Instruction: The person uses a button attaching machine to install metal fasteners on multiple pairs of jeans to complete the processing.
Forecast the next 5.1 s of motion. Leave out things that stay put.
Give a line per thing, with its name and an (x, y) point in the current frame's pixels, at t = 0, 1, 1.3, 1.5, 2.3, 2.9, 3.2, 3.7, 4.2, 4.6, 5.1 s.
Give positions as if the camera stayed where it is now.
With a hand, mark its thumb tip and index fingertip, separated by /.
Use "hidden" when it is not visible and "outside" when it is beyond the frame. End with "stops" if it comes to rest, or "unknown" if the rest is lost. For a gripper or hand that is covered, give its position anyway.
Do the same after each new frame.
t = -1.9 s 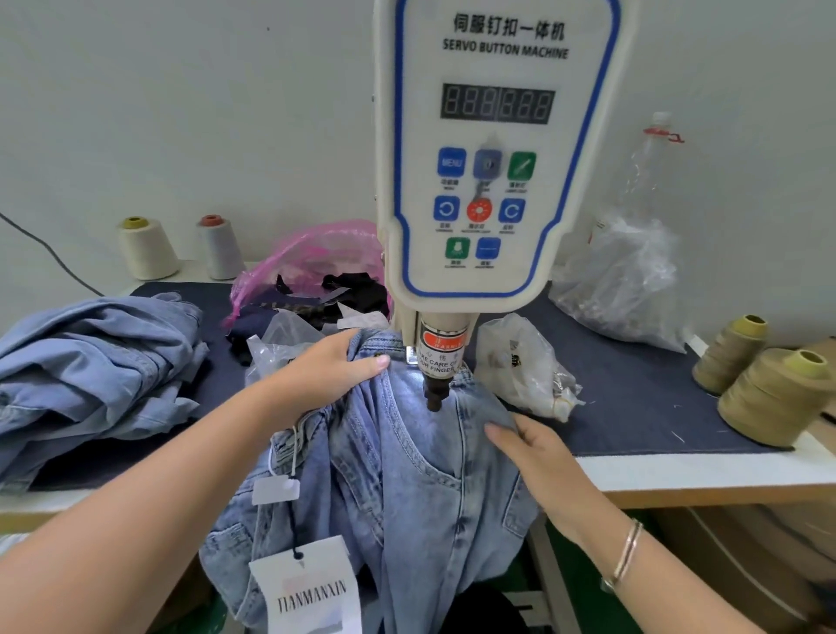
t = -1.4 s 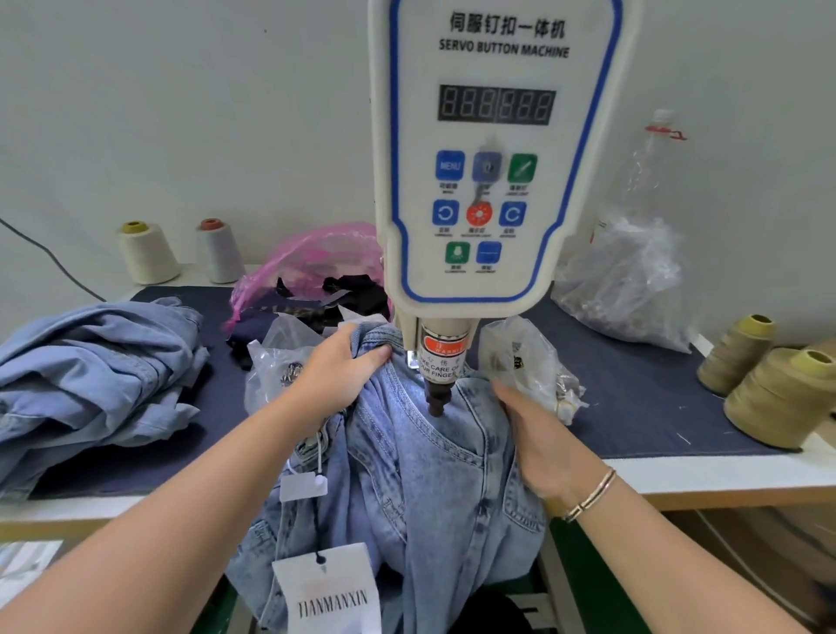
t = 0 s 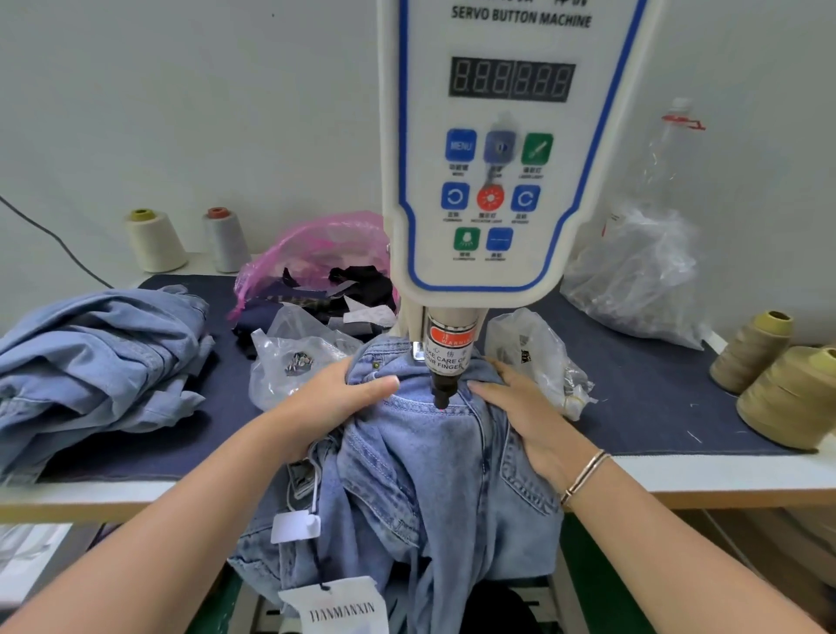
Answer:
light blue jeans with white hang tag: (418, 486) (418, 497) (417, 494) (417, 491) (423, 504) (419, 522) (414, 533) (383, 533) (374, 548) stops
left hand: (403, 382)/(396, 360) (385, 406)/(392, 385) (380, 409)/(392, 386) (381, 409)/(393, 385) (391, 400)/(410, 436) (413, 433)/(425, 446) (410, 449)/(429, 446) (384, 442)/(360, 455) (359, 456)/(386, 470) (366, 445)/(380, 457) (367, 444)/(382, 456)
right hand: (463, 382)/(456, 361) (448, 388)/(447, 370) (448, 392)/(444, 372) (448, 393)/(443, 373) (478, 387)/(457, 396) (472, 434)/(447, 449) (469, 465)/(459, 480) (532, 344)/(523, 361) (524, 353)/(522, 354) (529, 364)/(528, 358) (525, 341)/(522, 351)

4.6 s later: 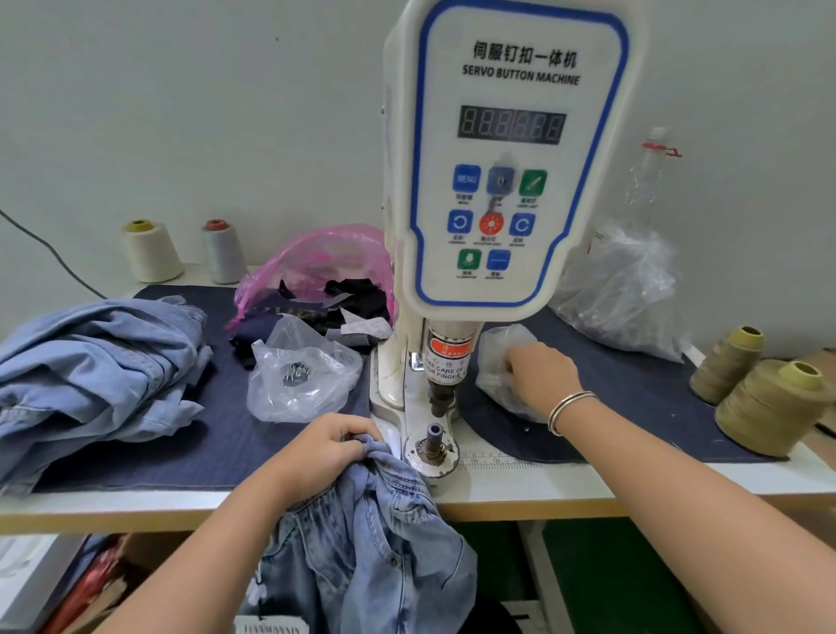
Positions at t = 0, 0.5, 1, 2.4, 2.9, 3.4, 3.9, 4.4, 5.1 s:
light blue jeans with white hang tag: (372, 549) (372, 551) (371, 554) (361, 556) (346, 546) (346, 544) (361, 545) (368, 547) (369, 548)
left hand: (364, 453)/(378, 466) (365, 452)/(380, 465) (363, 448)/(380, 463) (357, 432)/(375, 430) (361, 429)/(377, 431) (363, 439)/(375, 437) (362, 446)/(377, 456) stops
right hand: (520, 376)/(519, 370) (517, 353)/(515, 363) (438, 415)/(444, 425) (309, 373)/(289, 376) (306, 368)/(296, 370) (297, 363)/(298, 364) (375, 457)/(368, 465) (439, 422)/(457, 430) (440, 428)/(427, 429)

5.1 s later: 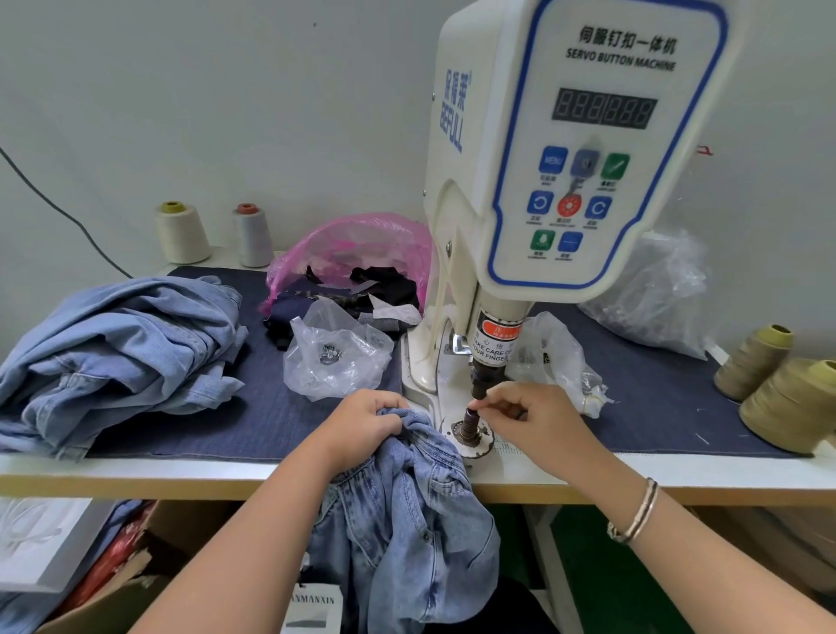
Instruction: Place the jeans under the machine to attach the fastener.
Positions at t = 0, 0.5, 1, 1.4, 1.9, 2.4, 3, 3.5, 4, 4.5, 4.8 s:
light blue jeans with white hang tag: (405, 523) (389, 503) (385, 495) (455, 543) (448, 516) (445, 511) (446, 512) (442, 512) (464, 544) (473, 501) (457, 488)
left hand: (396, 426)/(413, 434) (399, 404)/(413, 387) (395, 354)/(391, 336) (462, 487)/(456, 464) (437, 422)/(429, 440) (442, 410)/(434, 425) (441, 412)/(433, 426) (444, 413)/(435, 426) (494, 397)/(452, 442) (418, 477)/(418, 436) (401, 351)/(422, 355)
right hand: (476, 411)/(466, 411) (443, 507)/(432, 492) (456, 464)/(464, 480) (498, 431)/(500, 453) (487, 398)/(484, 420) (492, 405)/(486, 423) (496, 405)/(492, 427) (498, 405)/(494, 427) (486, 466)/(464, 450) (557, 391)/(531, 372) (562, 391)/(543, 376)

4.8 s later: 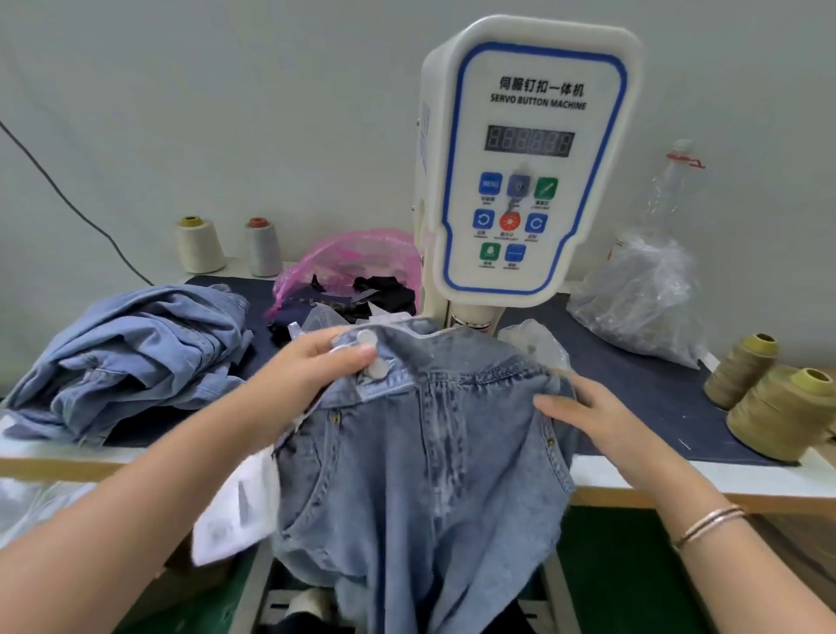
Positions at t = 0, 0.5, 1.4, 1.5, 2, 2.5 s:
light blue jeans with white hang tag: (425, 477) (430, 478) (450, 485) (452, 486) (420, 510) (372, 483)
left hand: (376, 351)/(396, 356) (408, 318)/(407, 341) (340, 346)/(290, 326) (350, 321)/(290, 334) (495, 334)/(461, 335) (339, 320)/(371, 297)
right hand: (525, 391)/(511, 377) (506, 429)/(472, 403) (585, 358)/(622, 360) (567, 373)/(565, 342) (469, 340)/(442, 352) (490, 420)/(481, 336)

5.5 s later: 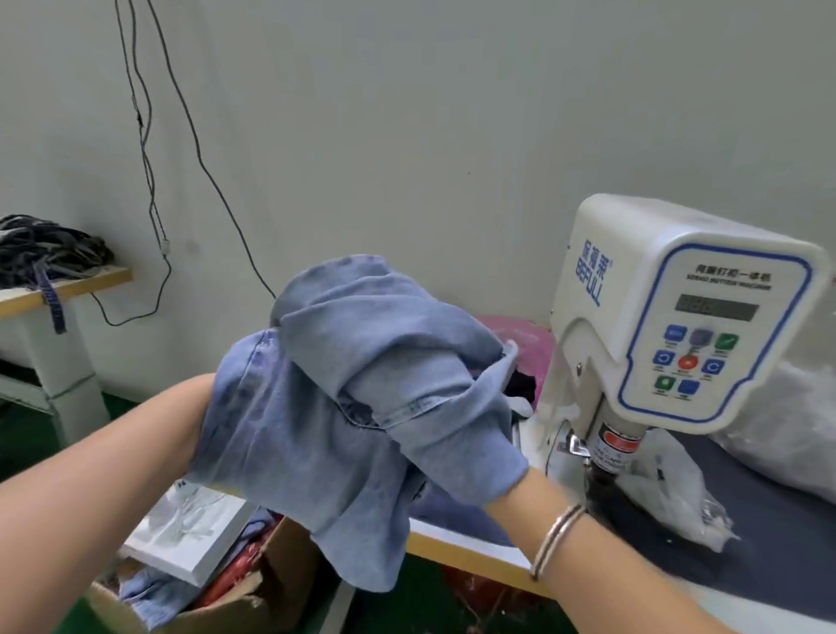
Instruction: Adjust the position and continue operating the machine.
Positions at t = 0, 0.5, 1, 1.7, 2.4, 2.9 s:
light blue jeans with white hang tag: hidden hidden (366, 273) (322, 370) (334, 375) (323, 361)

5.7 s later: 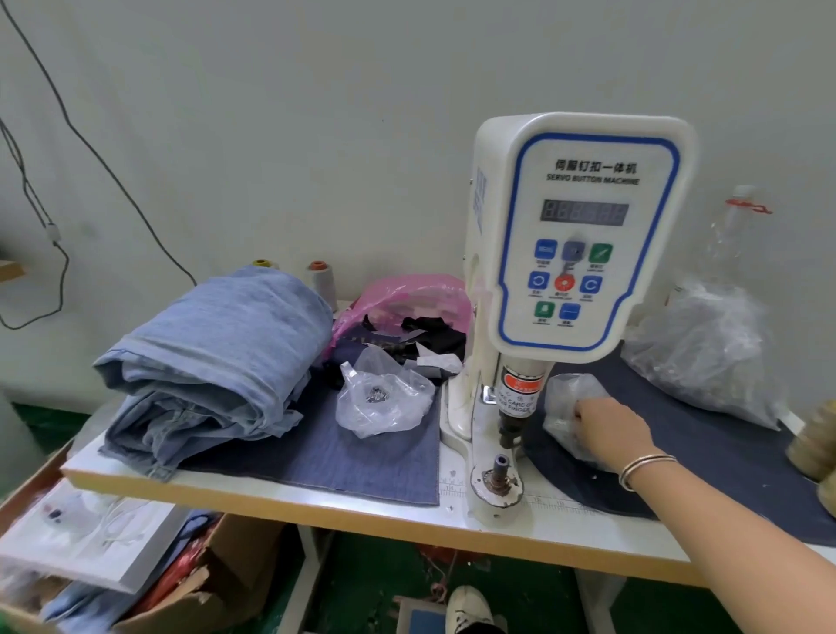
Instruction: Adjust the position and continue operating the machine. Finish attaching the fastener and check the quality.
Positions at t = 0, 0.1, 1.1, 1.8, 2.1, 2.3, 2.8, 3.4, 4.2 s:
light blue jeans: hidden hidden hidden (378, 476) (373, 468) (349, 434) (293, 356) (326, 413) (330, 412)

